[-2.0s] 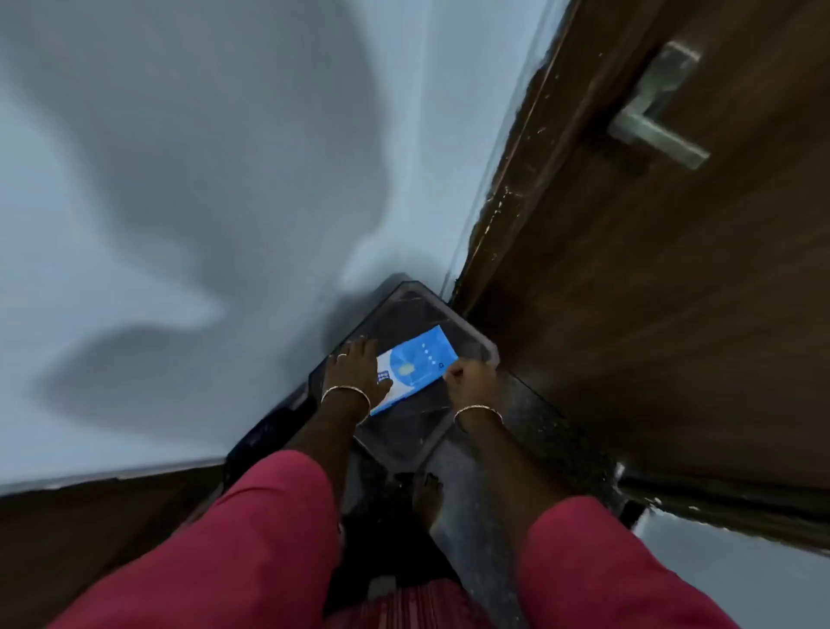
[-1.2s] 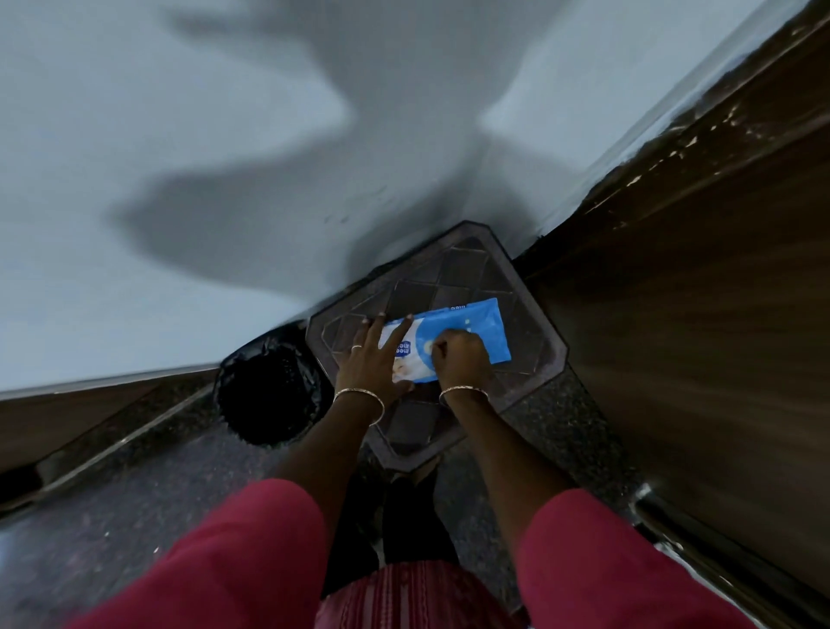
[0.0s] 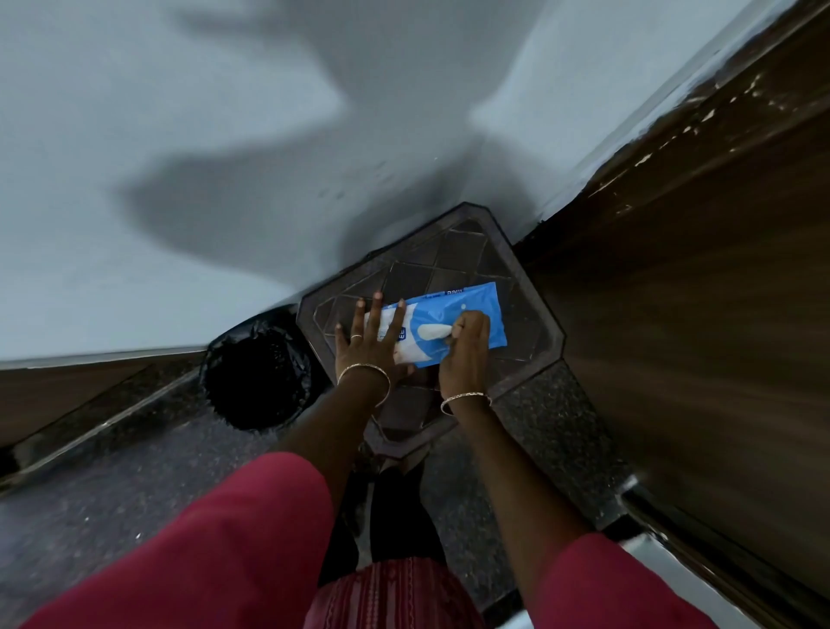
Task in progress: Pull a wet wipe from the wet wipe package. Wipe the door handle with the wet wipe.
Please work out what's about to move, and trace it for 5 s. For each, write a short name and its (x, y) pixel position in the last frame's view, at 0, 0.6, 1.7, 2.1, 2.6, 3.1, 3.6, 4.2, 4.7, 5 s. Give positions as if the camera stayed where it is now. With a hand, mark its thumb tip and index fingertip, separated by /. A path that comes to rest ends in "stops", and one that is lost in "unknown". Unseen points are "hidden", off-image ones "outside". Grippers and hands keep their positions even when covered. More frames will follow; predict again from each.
white wet wipe: (437, 332) (493, 324) outside outside outside outside outside outside outside outside
left hand: (417, 368)/(400, 299) (424, 349)/(402, 290) outside outside outside outside outside outside outside outside
right hand: (460, 340)/(456, 330) (522, 339)/(526, 334) outside/(795, 537) outside outside outside outside outside outside outside

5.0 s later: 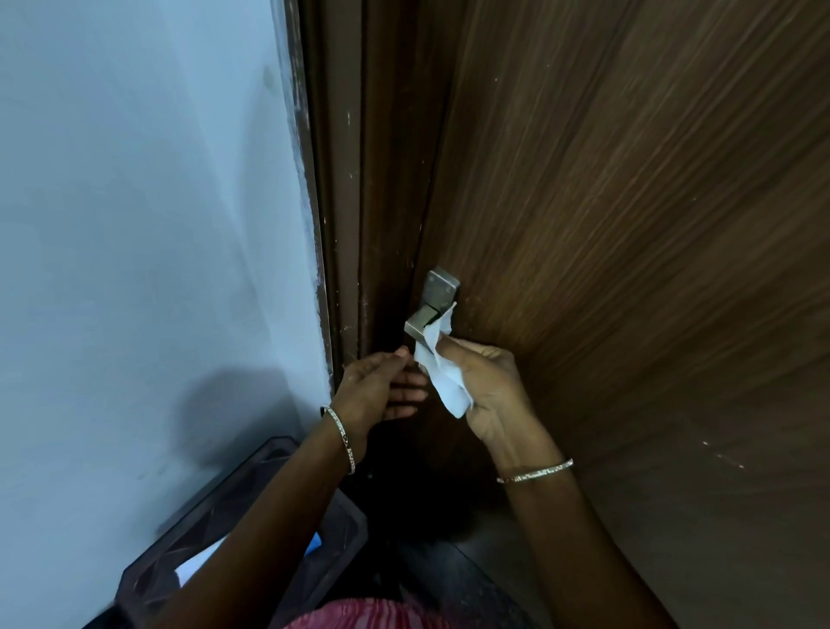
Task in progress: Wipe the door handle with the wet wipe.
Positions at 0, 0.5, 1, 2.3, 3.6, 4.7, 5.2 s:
white wet wipe: (441, 363) (460, 361) (423, 348) (430, 350) (421, 310) (429, 293) (425, 299)
left hand: (407, 348)/(421, 364) (435, 356)/(438, 370) (383, 342)/(377, 345) (424, 314)/(415, 312) (414, 296)/(422, 307) (422, 288)/(419, 286) (411, 314)/(408, 304)
right hand: (429, 346)/(425, 341) (458, 365)/(456, 352) (475, 383)/(477, 347) (479, 375)/(475, 361) (477, 382)/(471, 368) stops

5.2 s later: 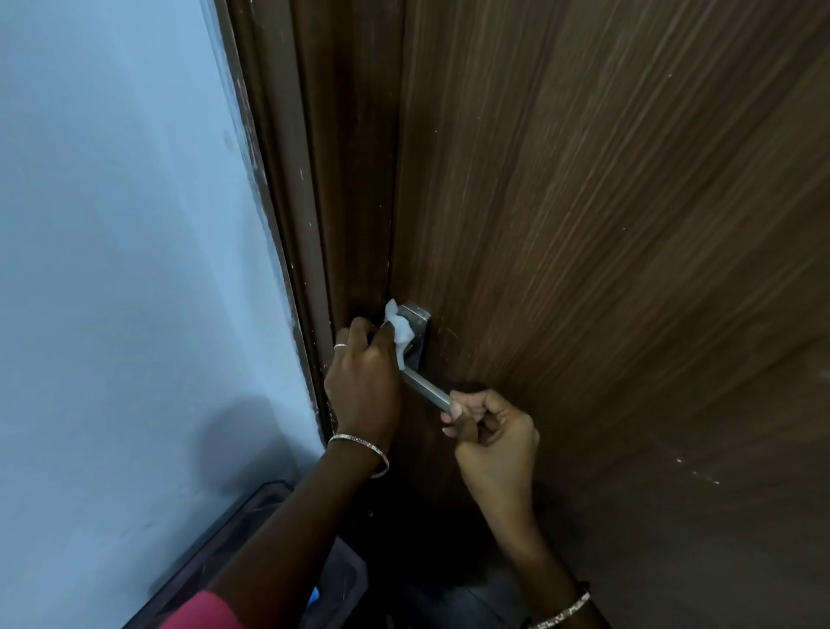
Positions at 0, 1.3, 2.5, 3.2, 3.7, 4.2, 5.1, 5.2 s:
white wet wipe: (399, 332) (392, 317) (424, 307) (390, 324) (399, 380) (401, 371) (407, 381) (411, 380)
left hand: (387, 348)/(383, 338) (397, 318)/(399, 309) (421, 328)/(426, 315) (390, 325)/(394, 322) (381, 358)/(391, 360) (390, 370)/(393, 357) (405, 382)/(414, 369) (413, 384)/(417, 373)

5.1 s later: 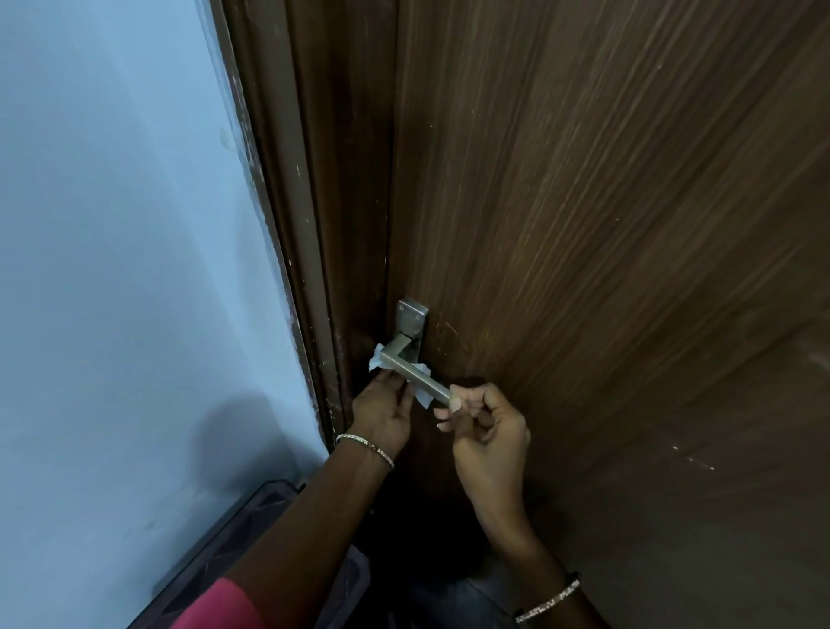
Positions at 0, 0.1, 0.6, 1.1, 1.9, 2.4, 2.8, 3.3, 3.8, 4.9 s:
white wet wipe: (406, 376) (410, 376) (423, 376) (420, 340) (417, 344) (420, 337) (430, 300) (440, 329) (417, 304) (413, 326)
left hand: (404, 377)/(412, 364) (412, 379)/(416, 368) (415, 389)/(425, 379) (370, 374)/(392, 340) (363, 378)/(395, 342) (362, 379)/(392, 344) (366, 381)/(394, 344) (367, 378)/(394, 345) (365, 381)/(393, 345) (416, 355)/(410, 319)
right hand: (456, 402)/(448, 393) (454, 401)/(449, 390) (475, 382)/(433, 377) (431, 358)/(423, 342) (430, 339)/(416, 369) (438, 338)/(417, 334) (454, 318)/(443, 297) (471, 346)/(451, 330) (445, 328)/(429, 304) (426, 341)/(402, 327)

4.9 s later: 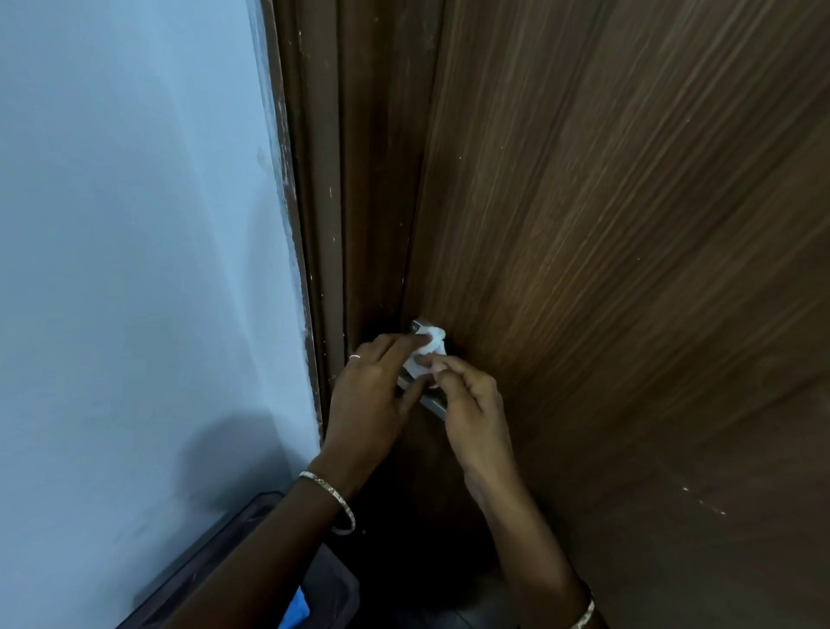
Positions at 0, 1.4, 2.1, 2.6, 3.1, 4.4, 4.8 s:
white wet wipe: (427, 348) (445, 338) (416, 325) (422, 351) (411, 344) (409, 332) (408, 344)
left hand: (428, 376)/(425, 340) (434, 352)/(442, 336) (408, 332)/(411, 320) (413, 353)/(417, 343) (400, 338)/(402, 329) (406, 327)/(405, 318) (400, 337)/(402, 335)
right hand: (439, 363)/(416, 348) (456, 430)/(437, 399) (452, 425)/(438, 400) stops

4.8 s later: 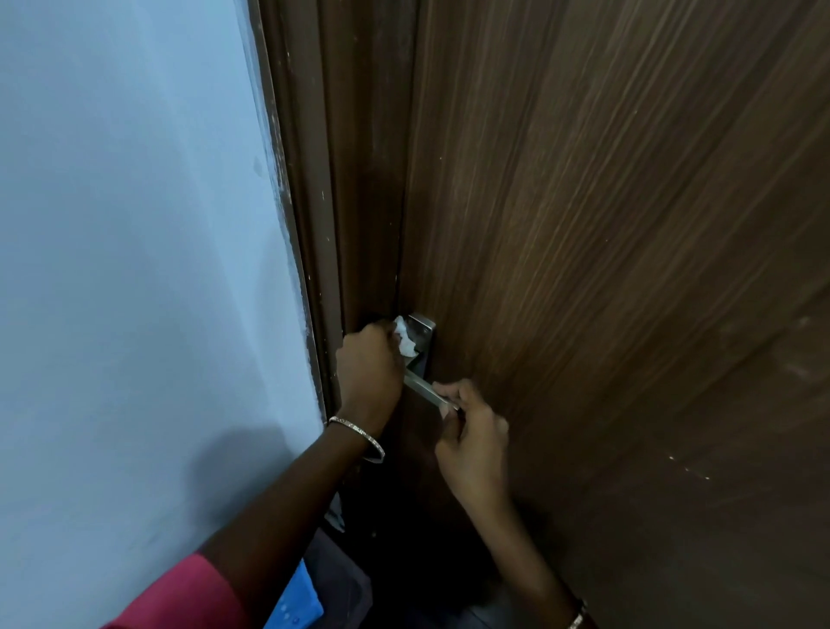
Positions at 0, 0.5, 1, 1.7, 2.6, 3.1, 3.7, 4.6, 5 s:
white wet wipe: (403, 337) (399, 350) (393, 359) (390, 366) (386, 368) (438, 413) (484, 417) (445, 407) (398, 374)
left hand: (395, 331)/(397, 329) (385, 346)/(388, 341) (394, 350)/(395, 362) (387, 357)/(382, 365) (373, 351)/(378, 362) (441, 408)/(444, 416) (363, 387)/(384, 362) (357, 392)/(394, 356) (362, 393)/(396, 356)
right hand: (445, 409)/(434, 387) (448, 411)/(435, 389) (447, 411)/(434, 388) (448, 415)/(434, 391) (446, 413)/(434, 391) (443, 410)/(438, 387) (490, 425)/(488, 404) (452, 429)/(440, 406) (401, 398)/(396, 376)

